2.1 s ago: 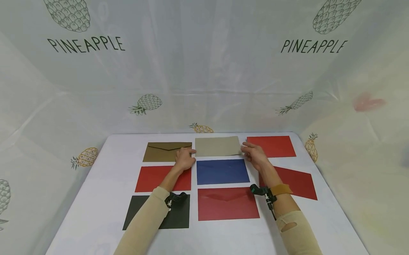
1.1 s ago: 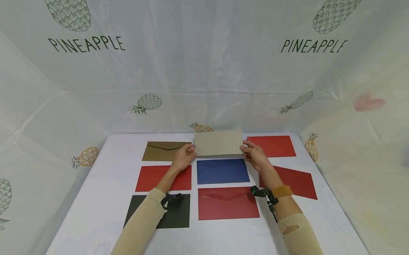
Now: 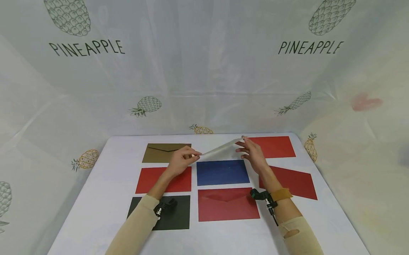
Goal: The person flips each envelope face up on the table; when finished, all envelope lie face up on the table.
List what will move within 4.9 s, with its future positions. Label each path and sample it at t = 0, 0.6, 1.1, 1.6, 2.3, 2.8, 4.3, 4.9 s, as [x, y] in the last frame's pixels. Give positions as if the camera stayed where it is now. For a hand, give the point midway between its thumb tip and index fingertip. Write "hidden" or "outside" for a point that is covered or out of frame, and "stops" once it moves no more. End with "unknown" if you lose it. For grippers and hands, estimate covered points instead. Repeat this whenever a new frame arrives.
beige envelope with gold seal: [220, 147] [224, 150] [221, 155] [219, 167] [214, 153] [216, 145] stops
left hand: [200, 158] [211, 167] [213, 162] [203, 150] [193, 147] [196, 147] [206, 153] [249, 167]
right hand: [245, 138] [233, 145] [227, 152] [222, 158] [236, 148] [240, 138] [243, 148] [303, 172]

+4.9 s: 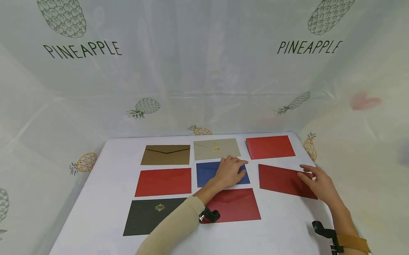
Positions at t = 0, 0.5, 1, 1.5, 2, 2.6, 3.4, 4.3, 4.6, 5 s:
dark red envelope: [286, 181] [286, 181] [284, 179] [283, 177] [283, 169] [281, 172] [281, 197] [278, 183] [282, 182] [282, 186]
left hand: [249, 168] [262, 177] [261, 175] [258, 167] [261, 176] [266, 191] [263, 173] [257, 170] [260, 172] [262, 179]
right hand: [303, 172] [313, 182] [317, 179] [319, 176] [317, 168] [311, 167] [285, 176] [302, 173] [308, 169] [303, 171]

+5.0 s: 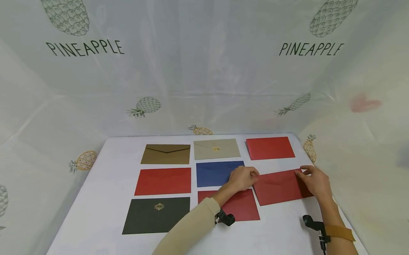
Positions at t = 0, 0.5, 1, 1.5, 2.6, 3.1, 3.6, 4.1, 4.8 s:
bright red envelope: [270, 148] [270, 148] [270, 148] [270, 148] [274, 149] [270, 151] [274, 147] [266, 146] [261, 160]
left hand: [261, 179] [263, 180] [263, 182] [259, 168] [254, 152] [253, 150] [261, 161] [265, 170] [254, 147]
right hand: [303, 173] [304, 177] [304, 177] [303, 163] [300, 152] [296, 146] [290, 140] [279, 142] [266, 150]

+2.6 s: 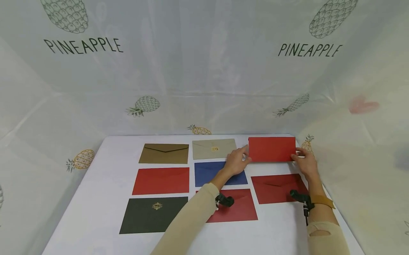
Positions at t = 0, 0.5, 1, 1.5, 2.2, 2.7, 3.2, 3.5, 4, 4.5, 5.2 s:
bright red envelope: [272, 149] [269, 151] [272, 147] [264, 146] [259, 160] [258, 161] [263, 158] [268, 158] [264, 156] [268, 161] [266, 161]
left hand: [252, 152] [252, 150] [260, 161] [263, 170] [252, 147] [247, 148] [249, 149] [249, 149] [245, 150] [248, 155] [248, 159]
right hand: [298, 152] [294, 146] [288, 141] [278, 142] [265, 150] [269, 153] [286, 149] [291, 146] [287, 149] [291, 153] [285, 157]

